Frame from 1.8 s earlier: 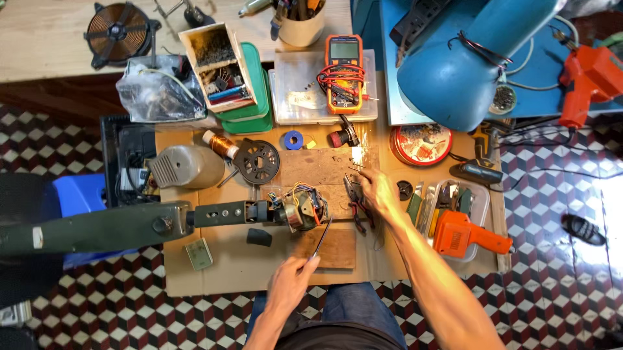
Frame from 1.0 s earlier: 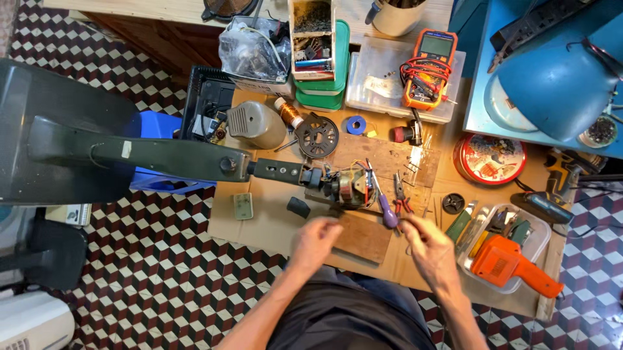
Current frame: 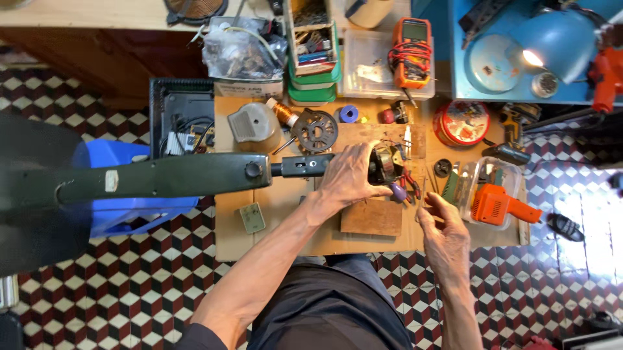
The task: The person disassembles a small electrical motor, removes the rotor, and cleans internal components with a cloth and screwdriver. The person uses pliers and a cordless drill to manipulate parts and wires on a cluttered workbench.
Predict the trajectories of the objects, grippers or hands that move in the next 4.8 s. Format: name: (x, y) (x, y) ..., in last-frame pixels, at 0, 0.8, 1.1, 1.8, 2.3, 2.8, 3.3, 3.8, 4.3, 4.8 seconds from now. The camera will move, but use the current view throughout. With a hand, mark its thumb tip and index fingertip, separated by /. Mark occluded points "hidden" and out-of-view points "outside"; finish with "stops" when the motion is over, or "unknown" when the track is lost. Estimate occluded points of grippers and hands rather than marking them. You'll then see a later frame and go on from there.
fan motor with wires: (383, 165) (367, 165) (360, 165) (349, 160) (357, 156) (361, 156) (359, 158) (355, 160) (358, 163) (350, 164)
left hand: (391, 192)/(374, 140) (390, 184)/(380, 148) (388, 184)/(378, 147) (383, 181)/(374, 143) (393, 177)/(389, 139) (397, 176)/(396, 136) (397, 177)/(395, 139) (390, 179)/(389, 138) (385, 181)/(382, 142) (382, 183)/(379, 143)
right hand: (421, 211)/(430, 194) (377, 196)/(408, 169) (382, 192)/(399, 170) (391, 175)/(388, 173) (404, 169)/(401, 167) (406, 171)/(404, 168) (404, 169)/(399, 168) (399, 170)/(394, 170) (405, 174)/(404, 169) (386, 168)/(391, 161)

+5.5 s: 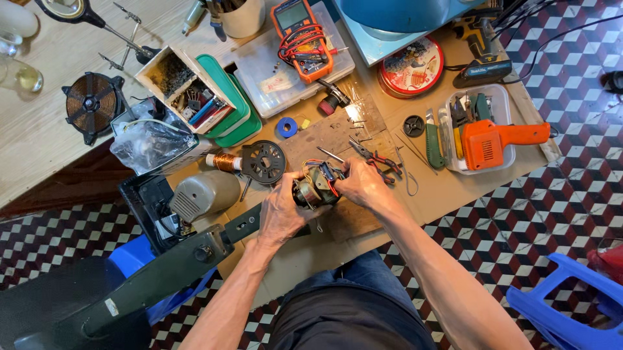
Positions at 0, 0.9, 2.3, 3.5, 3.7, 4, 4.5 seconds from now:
right hand: (337, 183)/(345, 170) (362, 195)/(341, 184) (358, 190)/(356, 189) (360, 190)/(363, 191) (361, 189)/(363, 189) (362, 192)/(366, 191) (360, 193)/(344, 180)

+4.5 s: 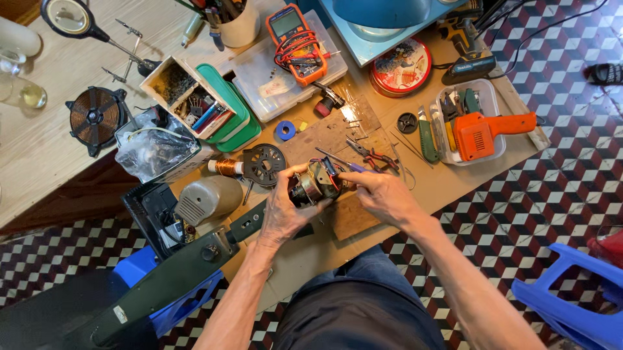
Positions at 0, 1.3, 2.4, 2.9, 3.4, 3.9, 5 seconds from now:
yellow and black cordless drill: (462, 42) (462, 42) (462, 42) (462, 42) (479, 49) (499, 45) (494, 230)
left hand: (329, 203)/(302, 166) (319, 199)/(304, 153) (303, 194)/(307, 157) (296, 189)/(273, 157) (325, 261)/(292, 254) (353, 249)/(319, 241) (345, 206)/(313, 166)
right hand: (359, 188)/(343, 176) (347, 180)/(349, 173) (416, 214)/(418, 204) (514, 116)/(519, 101) (466, 58)/(481, 50) (485, 53)/(483, 63) (471, 221)/(450, 212)

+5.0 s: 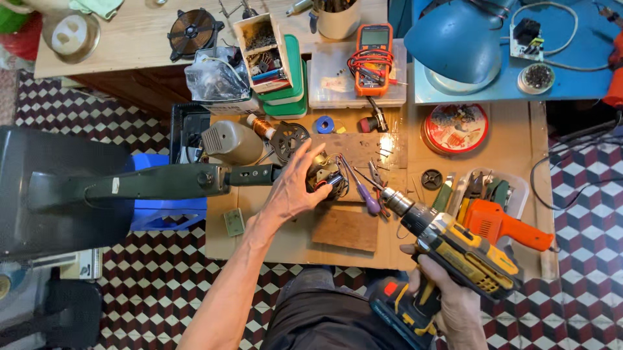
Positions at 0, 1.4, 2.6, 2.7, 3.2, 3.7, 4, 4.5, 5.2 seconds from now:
yellow and black cordless drill: (436, 272) (398, 268) (397, 262) (397, 262) (399, 264) (401, 265) (405, 262) (407, 267) (489, 258)
left hand: (328, 190)/(320, 145) (331, 174)/(321, 138) (331, 171)/(321, 136) (331, 172)/(322, 136) (330, 172)/(321, 137) (331, 171)/(321, 135) (331, 172)/(336, 154) (332, 174)/(335, 163) (333, 167)/(332, 158)
right hand: (424, 259)/(414, 247) (393, 256)/(386, 244) (399, 250)/(389, 236) (400, 247)/(389, 238) (400, 246)/(391, 239) (404, 245)/(394, 239) (405, 244)/(396, 236) (406, 245)/(398, 236) (494, 236)/(475, 225)

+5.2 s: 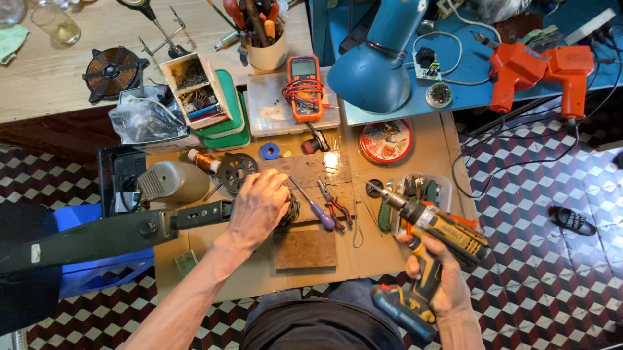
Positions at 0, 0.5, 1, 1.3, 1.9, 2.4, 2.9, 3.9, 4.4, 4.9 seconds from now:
yellow and black cordless drill: (428, 261) (454, 182) (454, 150) (452, 158) (450, 178) stops
round red tin lid with gold underside: (386, 140) (386, 140) (386, 140) (386, 140) (386, 140) (386, 140) (386, 140) (372, 163) (376, 171) hidden
left hand: (286, 203)/(283, 195) (296, 197)/(294, 188) (332, 187)/(327, 177) (364, 196)/(359, 193) (347, 207)/(346, 205) (339, 216)/(339, 215) (328, 228)/(328, 228) (354, 177)/(349, 164) (358, 188)/(358, 169) (356, 179)/(358, 175)
right hand: (429, 241)/(414, 232) (463, 161)/(448, 158) (453, 128)/(442, 130) (445, 138)/(443, 144) (381, 143)/(381, 130) (408, 101)/(411, 91) (331, 196)/(334, 187) (396, 152)/(403, 152) (388, 155)/(393, 155) (403, 168)/(407, 170)

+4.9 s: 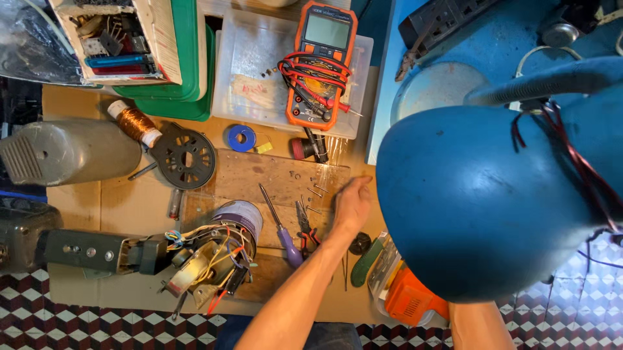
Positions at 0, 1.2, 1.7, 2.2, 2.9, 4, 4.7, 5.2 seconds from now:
round red tin lid with gold underside: hidden hidden (424, 205) (422, 207) (450, 239) (394, 218) (390, 215) (386, 219)
left hand: (363, 185)/(367, 176) (382, 149)/(378, 151) (380, 145)/(375, 151) (375, 137)/(368, 147) (378, 129)/(370, 143) (316, 234)/(317, 219) (314, 212)/(297, 202) (321, 207)/(310, 203)
right hand: (431, 189)/(434, 191) (393, 186)/(394, 189) (401, 161)/(404, 163) (409, 163)/(415, 165) (452, 196)/(460, 221) (342, 242)/(348, 232) (370, 220)/(380, 207) (334, 193)/(336, 187)

